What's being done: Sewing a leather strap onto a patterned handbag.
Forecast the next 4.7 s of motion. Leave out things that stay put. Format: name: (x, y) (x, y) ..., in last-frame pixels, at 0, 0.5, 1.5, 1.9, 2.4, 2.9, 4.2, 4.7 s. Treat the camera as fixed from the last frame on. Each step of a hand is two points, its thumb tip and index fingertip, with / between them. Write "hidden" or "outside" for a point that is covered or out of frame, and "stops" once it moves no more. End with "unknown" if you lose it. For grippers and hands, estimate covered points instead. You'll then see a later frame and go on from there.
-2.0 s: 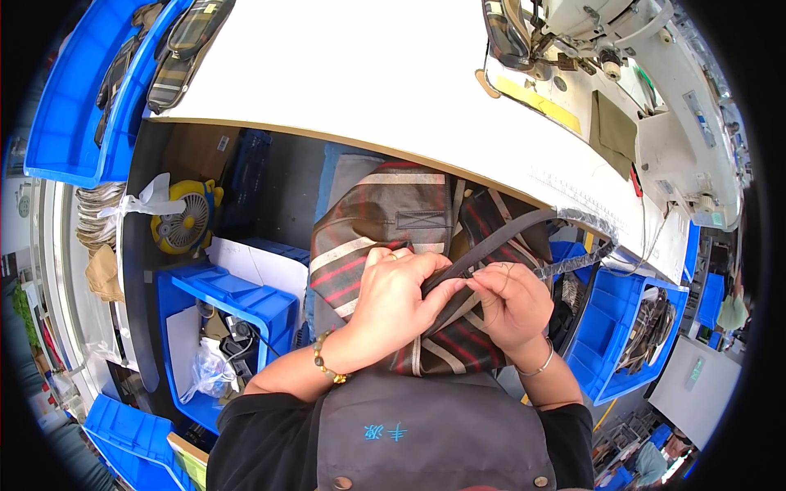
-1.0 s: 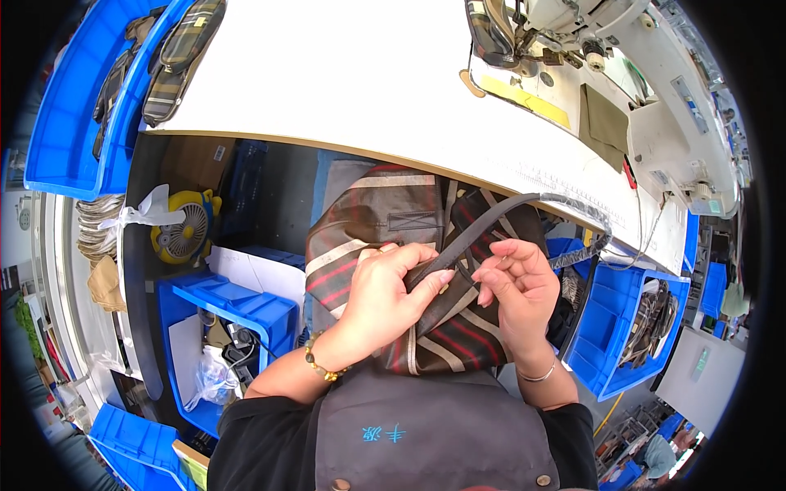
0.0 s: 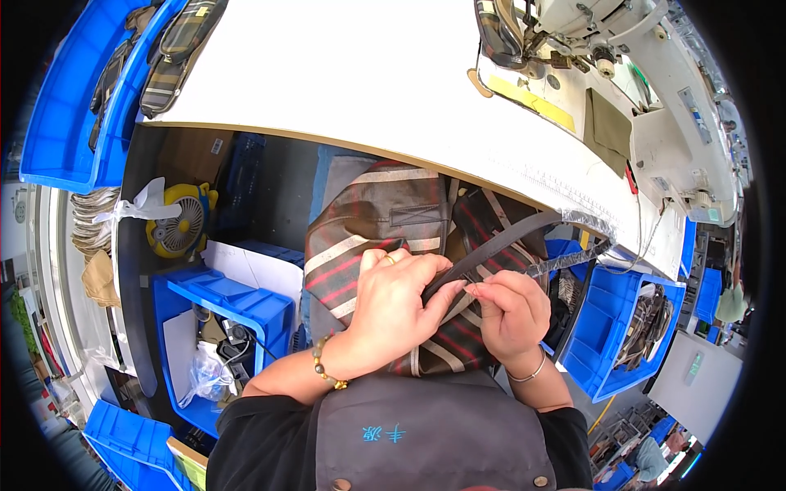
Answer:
sewing needle: (468, 281) (465, 282) (461, 276) (459, 290) (503, 275) (486, 298) (472, 278) (469, 280)
right hand: (466, 289)/(479, 285) (468, 291)/(474, 287) (465, 281)/(472, 272) (472, 287)/(480, 283) (511, 277)/(515, 275) (485, 307)/(492, 300) (473, 281)/(485, 275) (471, 282)/(481, 277)

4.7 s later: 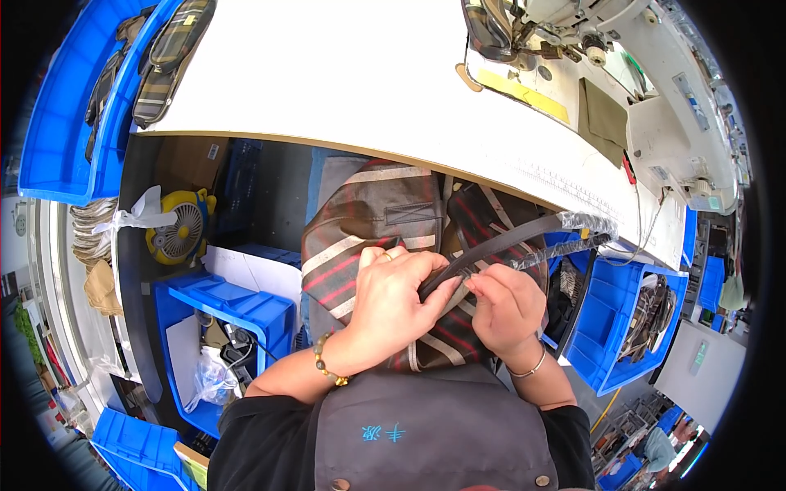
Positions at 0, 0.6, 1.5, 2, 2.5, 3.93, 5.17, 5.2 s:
dark leather strap: (524, 231) (509, 202) (507, 203) (488, 200) (472, 209) (495, 197) (508, 211) (508, 213)
sewing needle: (465, 277) (450, 252) (451, 261) (446, 265) (440, 258) (442, 271) (446, 265) (446, 266)
left hand: (451, 284)/(440, 271) (448, 259)/(433, 247) (443, 256)/(432, 249) (423, 257)/(415, 253) (405, 256)/(397, 253) (429, 265)/(424, 257) (438, 273)/(428, 262) (438, 273)/(428, 262)
right hand: (468, 280)/(477, 275) (456, 255)/(464, 245) (456, 270)/(464, 255) (451, 274)/(454, 261) (448, 256)/(449, 253) (456, 262)/(459, 260) stops

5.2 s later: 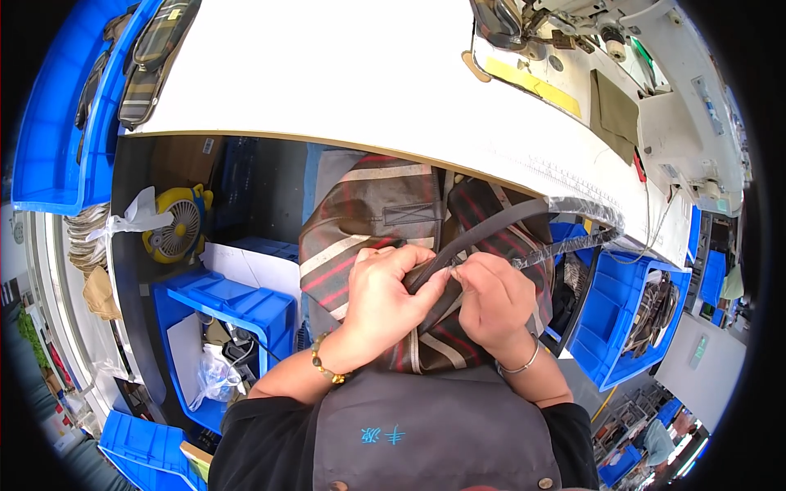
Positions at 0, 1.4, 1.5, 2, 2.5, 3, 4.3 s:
brown plaid handbag: (420, 245) (422, 246) (422, 246) (422, 246) (423, 247) (426, 248) (437, 270)
dark leather strap: (516, 211) (519, 223) (519, 224) (521, 229) (519, 227) (520, 224) (540, 206)

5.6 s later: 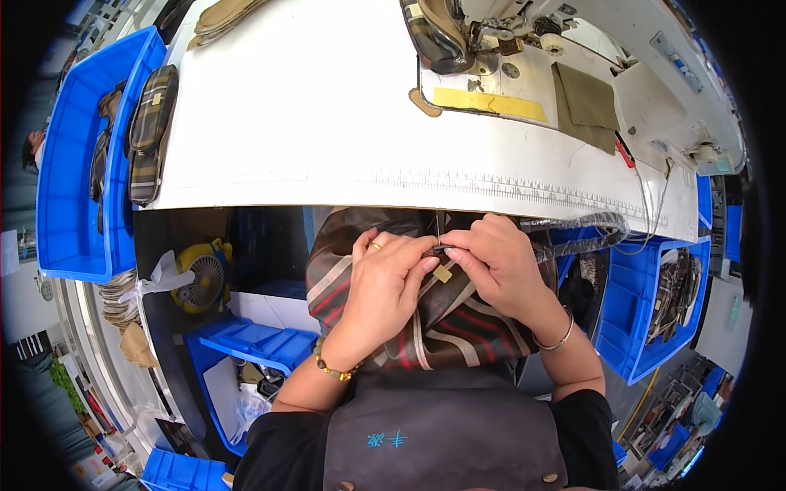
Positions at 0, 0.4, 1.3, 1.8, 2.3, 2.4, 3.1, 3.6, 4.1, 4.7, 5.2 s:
left hand: (431, 259)/(432, 244) (430, 258)/(433, 244) (429, 259)/(436, 245) (427, 256)/(437, 242) (427, 257)/(437, 242) (427, 256)/(437, 242) (426, 252)/(436, 238) (426, 246)/(435, 233) (426, 234)/(434, 227) (427, 227)/(429, 223) (429, 222)/(423, 220)
right hand: (453, 254)/(448, 244) (451, 253)/(446, 243) (452, 255)/(449, 242) (452, 254)/(447, 237) (451, 253)/(447, 237) (451, 253)/(447, 236) (452, 248)/(446, 231) (452, 246)/(445, 226) (451, 236)/(455, 230) (451, 229)/(457, 227) (450, 224)/(456, 224)

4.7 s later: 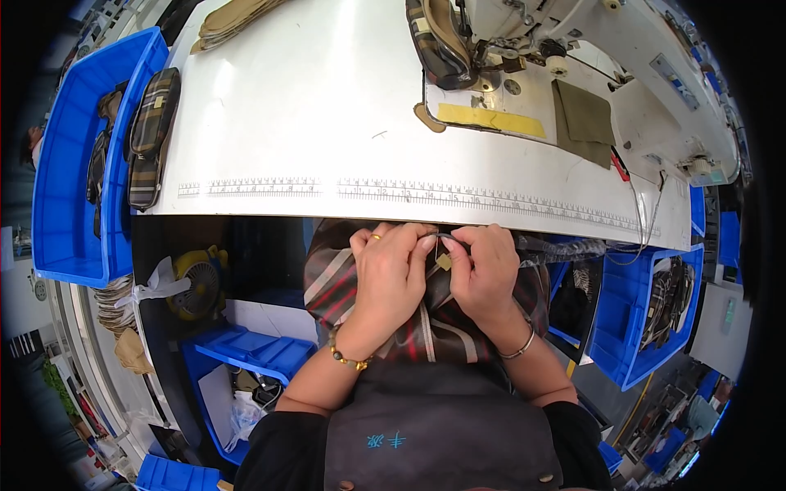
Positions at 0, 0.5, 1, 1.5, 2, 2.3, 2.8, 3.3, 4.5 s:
brown plaid handbag: (432, 295) (434, 293) (430, 293) (429, 292) (429, 295) (427, 306) (421, 328) (420, 318) (423, 312)
dark leather strap: (526, 243) (527, 246) (527, 248) (528, 248) (530, 249) (549, 237) (527, 226) (501, 198) (493, 191)
sewing needle: (438, 243) (440, 244) (439, 245) (436, 246) (436, 247) (439, 276) (454, 287) (461, 265) (441, 242)
left hand: (428, 239)/(429, 236) (430, 234)/(423, 232) (431, 237)/(422, 233) (429, 236)/(419, 232) (430, 233)/(421, 231) (428, 258)/(426, 260) (443, 278)/(435, 280) (439, 274)/(435, 278) (430, 272)/(423, 274)
right hand: (450, 241)/(457, 240) (450, 236)/(457, 236) (449, 235)/(459, 241) (449, 235)/(458, 238) (449, 231)/(459, 237) (462, 271)/(453, 259) (462, 279)/(461, 279) (460, 260)/(466, 263) (447, 240)/(455, 243)

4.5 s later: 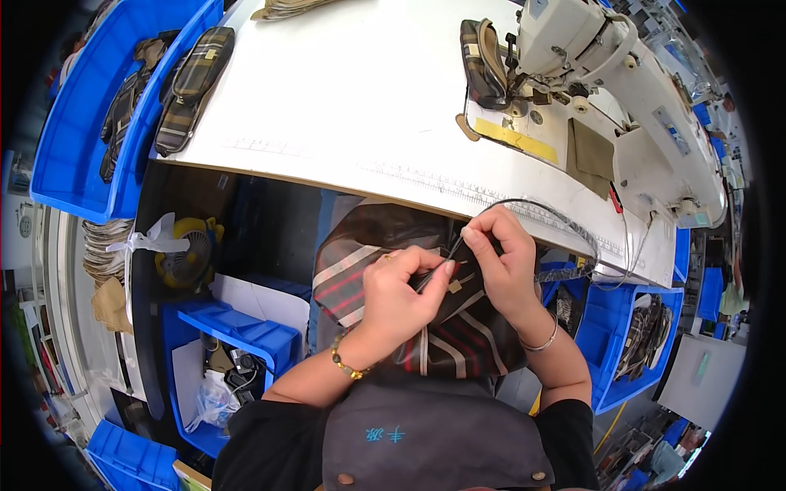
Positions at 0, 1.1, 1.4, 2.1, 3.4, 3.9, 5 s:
dark leather strap: (511, 200) (521, 219) (520, 237) (514, 229) (512, 221) (513, 230) (504, 214)
sewing needle: (462, 236) (478, 239) (494, 259) (496, 269) (520, 268) hidden hidden
left hand: (445, 263)/(438, 265) (442, 264)/(435, 265) (449, 275)/(447, 265) (456, 291)/(456, 267) (451, 282)/(451, 259) (446, 282)/(453, 263) (430, 277)/(426, 241)
right hand: (467, 234)/(473, 238) (488, 237)/(489, 236) (506, 251)/(503, 250) (528, 241)/(522, 248) (549, 255)/(541, 256) (546, 255)/(535, 254) (484, 313)/(482, 313)

